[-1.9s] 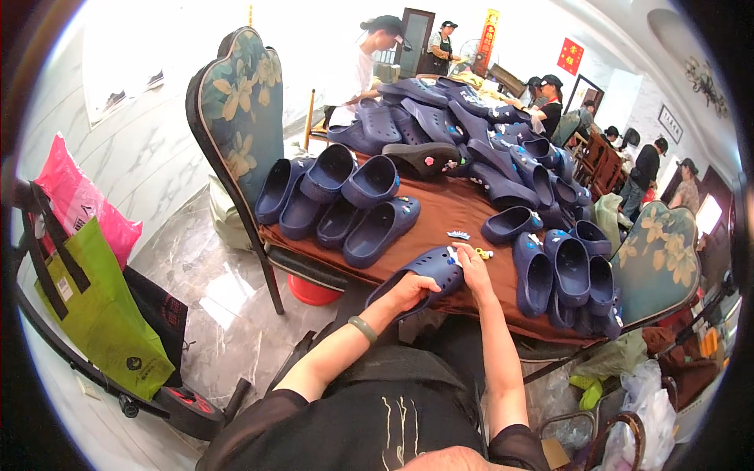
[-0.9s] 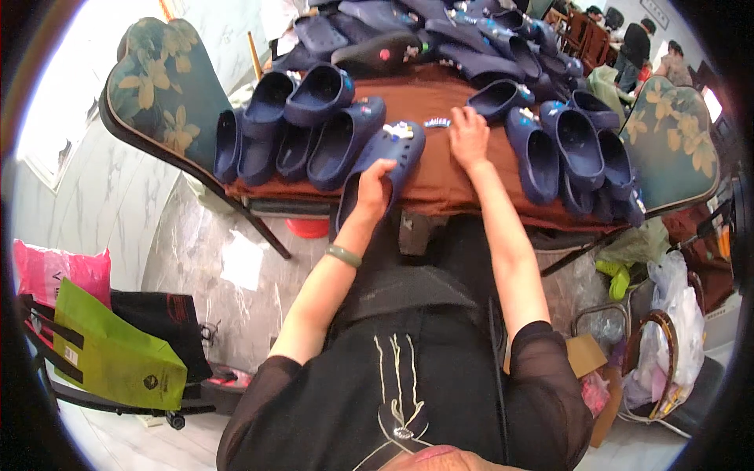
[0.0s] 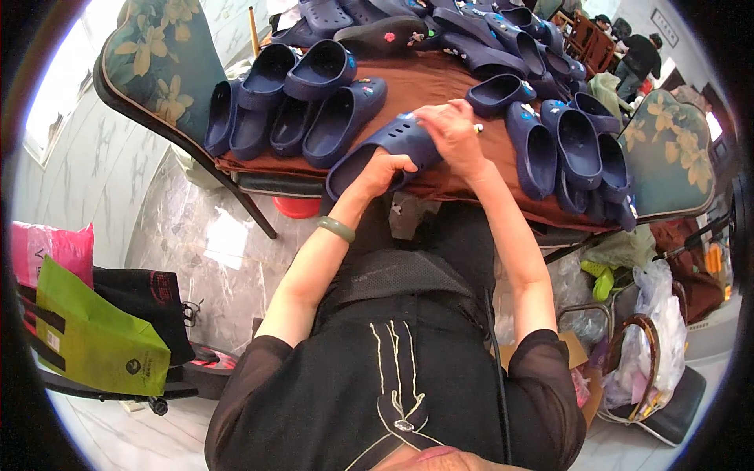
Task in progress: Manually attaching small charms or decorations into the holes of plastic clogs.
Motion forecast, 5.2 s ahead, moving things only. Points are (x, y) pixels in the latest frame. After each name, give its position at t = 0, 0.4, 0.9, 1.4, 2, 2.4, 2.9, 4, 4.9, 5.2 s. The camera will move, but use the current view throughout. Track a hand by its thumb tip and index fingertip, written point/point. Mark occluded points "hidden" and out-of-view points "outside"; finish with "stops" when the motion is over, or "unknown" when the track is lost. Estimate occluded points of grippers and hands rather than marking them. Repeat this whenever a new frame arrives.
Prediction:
navy plastic clog: (383, 151) (379, 157) (388, 155) (394, 144) (394, 146) (397, 141) (392, 142) (387, 140) (387, 142) (361, 151)
blue and white lettering charm: (410, 115) (391, 130) (390, 132) (387, 120) (387, 124) (393, 121) (394, 122) (393, 118) hidden hidden
yellow charm: (467, 125) (467, 125) (467, 125) (467, 125) (463, 122) (427, 145) (424, 146) (415, 138) (409, 133) (410, 132)
left hand: (411, 167)/(417, 141) (410, 168)/(418, 141) (408, 165)/(416, 139) (402, 141)/(408, 130) (402, 143)/(406, 132) (409, 140)/(407, 138) (422, 148)/(423, 148) (421, 142)/(422, 137) (406, 134)/(406, 135) (409, 121)/(410, 122)
right hand: (426, 121)/(421, 113) (405, 132)/(400, 129) (418, 138)/(402, 135) (469, 95)/(466, 93) (463, 128)/(462, 124) (430, 146)/(428, 140) (425, 149)/(425, 146) (421, 149)/(418, 135) outside (204, 14)/(197, 6)

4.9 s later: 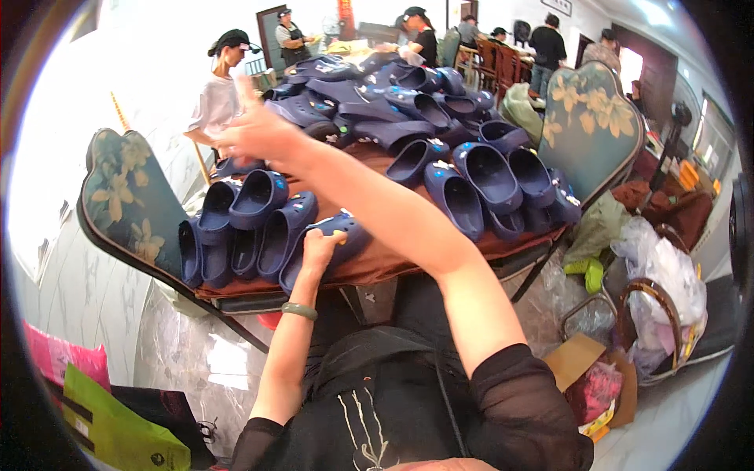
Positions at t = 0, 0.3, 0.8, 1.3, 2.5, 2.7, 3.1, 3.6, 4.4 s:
navy plastic clog: (328, 245) (307, 259) (300, 269) (338, 229) (331, 241) (333, 242) (332, 240) (339, 239) (327, 242)
round yellow charm: (396, 210) (396, 210) (396, 210) (396, 210) (401, 205) (402, 206) (403, 210) (404, 208) (355, 212)
left hand: (341, 233)/(342, 233) (338, 222)/(339, 222) (333, 225)/(334, 220) (343, 233)/(345, 230) (346, 232)/(346, 229) (347, 234)/(346, 233) (348, 233)/(347, 232) (347, 235)/(346, 234) (349, 235)/(347, 238)
right hand: (219, 141)/(214, 123) (156, 192)/(150, 179) (303, 275)/(278, 246) (242, 351)/(267, 319) (400, 206)/(399, 199) (393, 208)/(393, 203) (399, 208)/(400, 202) (402, 194)/(395, 204) (367, 212)/(362, 203)

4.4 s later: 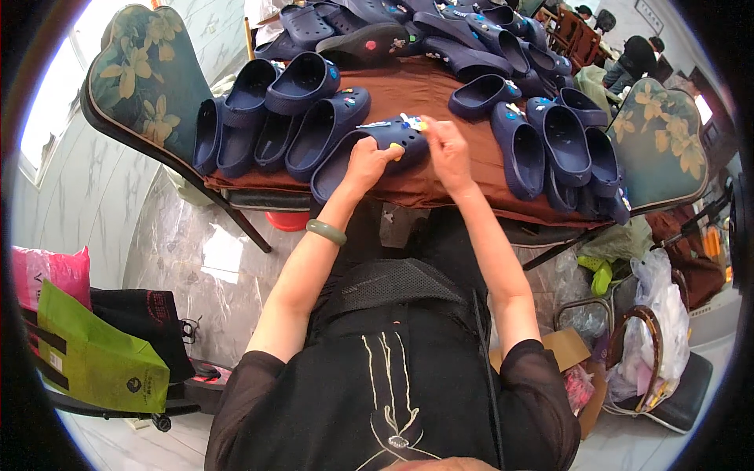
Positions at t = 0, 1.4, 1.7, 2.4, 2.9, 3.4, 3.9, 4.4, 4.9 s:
navy plastic clog: (370, 151) (366, 156) (365, 153) (367, 156) (369, 153) (367, 154) (359, 166) (183, 101) (208, 105)
yellow charm: (395, 147) (401, 151) (401, 151) (398, 155) (395, 153) (400, 144) (395, 160) (188, 80) hidden
round yellow charm: (422, 125) (412, 144) (413, 143) (412, 147) (412, 142) (413, 137) (406, 149) (193, 62) hidden
left hand: (398, 150)/(393, 152) (404, 157)/(408, 150) (405, 156)/(410, 146) (402, 159)/(405, 149) (401, 151)/(401, 151) (401, 151)/(400, 148) (386, 177)/(372, 173) (198, 89)/(193, 87) (220, 113)/(216, 108)
right hand: (428, 129)/(424, 118) (423, 150)/(418, 138) (421, 148)/(419, 138) (415, 151)/(413, 142) (410, 141)/(419, 119) (413, 137)/(421, 115) (439, 132)/(434, 118) (430, 141)/(426, 133) (449, 82)/(477, 58)

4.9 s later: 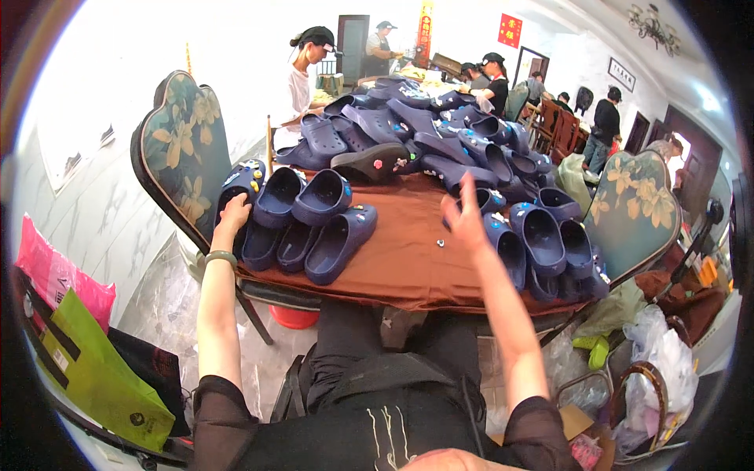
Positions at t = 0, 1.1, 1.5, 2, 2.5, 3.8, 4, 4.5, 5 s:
navy plastic clog: (483, 203) (483, 203) (483, 203) (483, 203) (473, 206) (414, 261) (417, 261) (394, 271) (390, 272)
small pink charm: hidden hidden hidden hidden hidden (406, 235) (402, 240) (392, 253) (390, 255)
white cross-shaped charm: (498, 193) (498, 193) (498, 193) (498, 193) (497, 193) (444, 237) (438, 237) (431, 246) (428, 248)
round blue charm: hidden hidden hidden hidden hidden (435, 251) (432, 250) (420, 275) (418, 275)
left hand: (250, 204)/(246, 199) (377, 181)/(385, 158) (410, 325)/(419, 317) (366, 302)/(353, 277) (362, 323)/(357, 324) (378, 260)/(370, 257) (415, 244)/(414, 253) (409, 279)/(415, 271) (409, 267)/(410, 259)
right hand: (445, 200)/(467, 177) (441, 245)/(445, 242) (452, 239)/(451, 238) (440, 246)/(441, 244) (440, 234)/(451, 218) (469, 243)/(466, 241) (455, 240)/(454, 238) (468, 237)/(467, 231) (459, 243)/(460, 236)

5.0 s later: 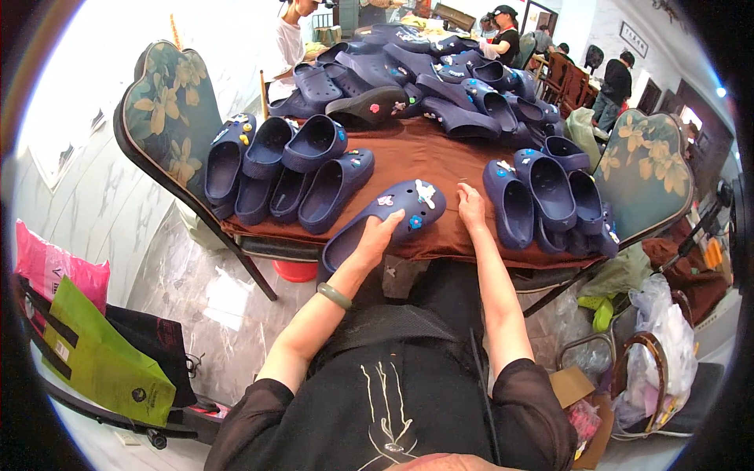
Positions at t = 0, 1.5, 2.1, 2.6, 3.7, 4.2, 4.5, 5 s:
navy plastic clog: (386, 219) (388, 212) (375, 201) (384, 210) (383, 207) stops
small pink charm: (385, 200) (400, 180) hidden hidden hidden (478, 207) stops
white cross-shaped charm: (425, 193) (447, 191) (406, 169) (432, 186) (421, 180) (425, 181) (410, 171) (449, 174)
round blue charm: (415, 221) hidden (402, 192) (423, 215) (416, 208) (420, 209) (411, 203) (407, 196)
left hand: (405, 213)/(407, 204) (416, 219)/(412, 202) (388, 190)/(379, 197) (416, 230)/(413, 212) (403, 211)/(400, 199) (409, 217)/(403, 208) (397, 202)/(390, 200) (390, 192)/(382, 199)
right hand: (459, 189)/(460, 182) (402, 171)/(398, 171) (466, 194)/(470, 188) (468, 180)/(467, 180) (477, 204)/(479, 201) (435, 182)/(442, 167) (408, 173)/(415, 169) (445, 173)/(452, 170)

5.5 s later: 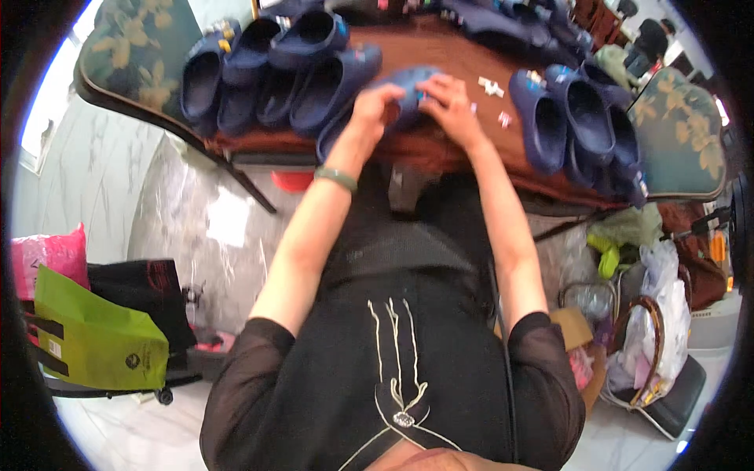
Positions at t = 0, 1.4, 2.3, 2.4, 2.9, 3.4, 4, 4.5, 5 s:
navy plastic clog: (386, 104) (395, 112) (385, 115) (391, 115) (389, 107) (397, 115) stops
white cross-shaped charm: (491, 87) (491, 87) (491, 87) (491, 87) (491, 87) (491, 87) (487, 96) (445, 14) (458, 31)
round blue charm: (421, 97) hidden (457, 101) (474, 104) (487, 112) stops
left hand: (400, 91)/(395, 95) (399, 100)/(392, 103) (392, 100)/(387, 103) (397, 101)/(393, 102) (391, 96)/(393, 94) (405, 103)/(394, 110) (407, 108)/(401, 111) stops
right hand: (426, 103)/(423, 89) (426, 106)/(429, 100) (453, 106)/(454, 96) (467, 110)/(467, 99) (493, 119)/(497, 117) (494, 126)/(497, 122) (486, 99)/(493, 97) (432, 23)/(438, 21) (450, 36)/(446, 33)

